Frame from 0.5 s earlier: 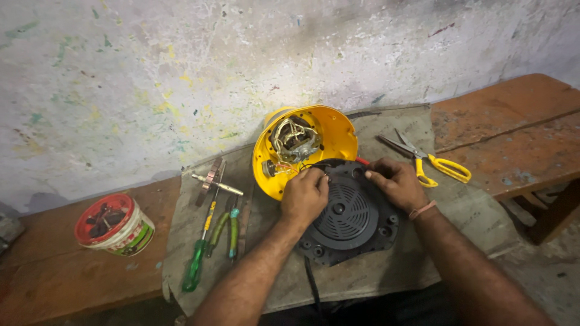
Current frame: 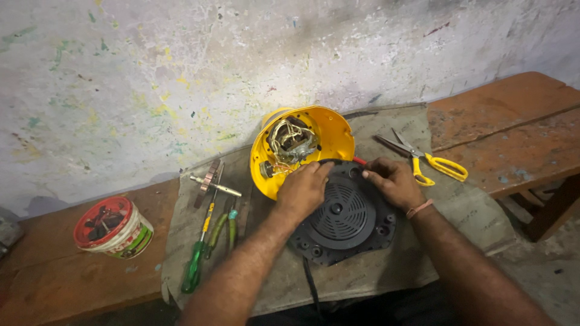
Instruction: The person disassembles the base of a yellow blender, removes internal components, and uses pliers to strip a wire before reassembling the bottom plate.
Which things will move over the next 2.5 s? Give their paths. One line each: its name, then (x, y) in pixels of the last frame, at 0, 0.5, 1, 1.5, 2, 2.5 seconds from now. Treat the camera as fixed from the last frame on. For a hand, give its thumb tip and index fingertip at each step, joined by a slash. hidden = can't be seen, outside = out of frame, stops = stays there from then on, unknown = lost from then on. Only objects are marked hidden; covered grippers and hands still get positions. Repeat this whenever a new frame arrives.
left hand: (327, 179)/(330, 165) (321, 185)/(322, 179) (324, 178)/(319, 168) (316, 179)/(325, 166) (317, 175)/(321, 172) (321, 176)/(323, 173)

